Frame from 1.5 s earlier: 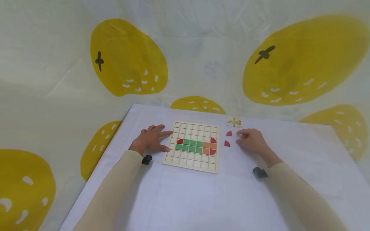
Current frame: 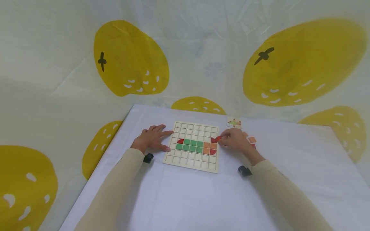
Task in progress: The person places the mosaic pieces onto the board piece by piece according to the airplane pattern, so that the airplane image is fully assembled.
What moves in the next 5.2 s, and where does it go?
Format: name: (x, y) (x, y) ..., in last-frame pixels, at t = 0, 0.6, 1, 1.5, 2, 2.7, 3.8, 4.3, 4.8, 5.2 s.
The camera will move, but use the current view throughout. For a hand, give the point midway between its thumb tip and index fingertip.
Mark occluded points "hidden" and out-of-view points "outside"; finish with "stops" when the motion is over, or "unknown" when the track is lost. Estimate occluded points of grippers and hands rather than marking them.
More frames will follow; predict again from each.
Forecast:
red quarter-circle mosaic piece: (219, 139) (209, 142) (202, 143) (194, 144) (188, 145) (181, 144) (174, 146) stops
right hand: (224, 140) (214, 144) (207, 144) (198, 145) (192, 146) (185, 147) (179, 147) (177, 147) (178, 146) (193, 141)

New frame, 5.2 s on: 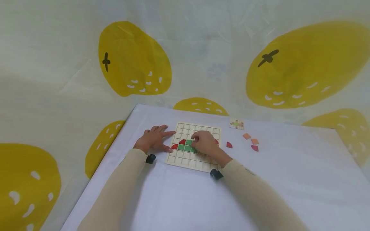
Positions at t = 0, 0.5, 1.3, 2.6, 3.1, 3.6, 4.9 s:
orange square mosaic piece: (247, 136) (246, 136) (245, 137) (235, 138) (226, 138) (220, 138) (204, 139)
right hand: (195, 142) (237, 133) (252, 139) (239, 140) (230, 139) (224, 140) (209, 141)

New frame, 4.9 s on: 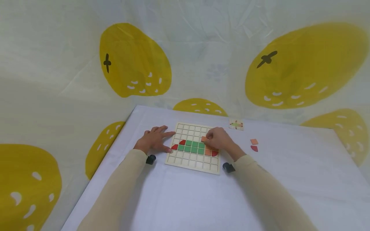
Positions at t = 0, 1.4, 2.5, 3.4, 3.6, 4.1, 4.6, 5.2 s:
orange square mosaic piece: (204, 139) (196, 139) stops
right hand: (208, 141) (201, 140) (201, 140) (231, 143) (238, 146) (233, 145) (234, 146) (230, 145)

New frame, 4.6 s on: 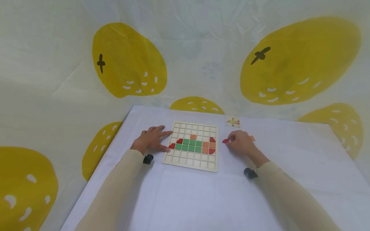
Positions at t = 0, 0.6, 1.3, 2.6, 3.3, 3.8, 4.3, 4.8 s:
red quarter-circle mosaic piece: (225, 141) (222, 141) (211, 137) (197, 134) stops
right hand: (231, 143) (227, 142) (215, 139) (201, 135) (199, 134) (198, 133) (198, 132) (219, 130)

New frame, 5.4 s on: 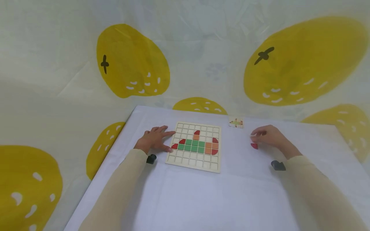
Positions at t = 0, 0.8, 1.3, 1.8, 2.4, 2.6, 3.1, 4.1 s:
orange square mosaic piece: (254, 139) (254, 140) (253, 140) (248, 141) (239, 141) (235, 142) (227, 146) (212, 152)
right hand: (256, 138) (260, 142) (259, 142) (254, 142) (245, 143) (242, 143) (233, 148) (217, 155)

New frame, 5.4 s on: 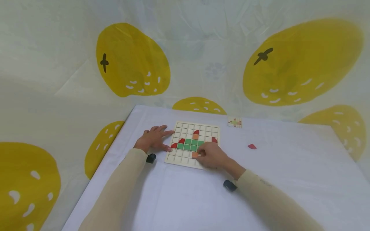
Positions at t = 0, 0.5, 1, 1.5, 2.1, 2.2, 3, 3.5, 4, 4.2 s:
red quarter-circle mosaic piece: (252, 146) (252, 146) (252, 146) (252, 146) (252, 146) (252, 146) (252, 146) (250, 148) (242, 149) (238, 150)
right hand: (200, 158) (197, 157) (197, 157) (202, 152) (252, 145) (255, 146) (257, 149) (256, 150) (248, 152) (244, 152)

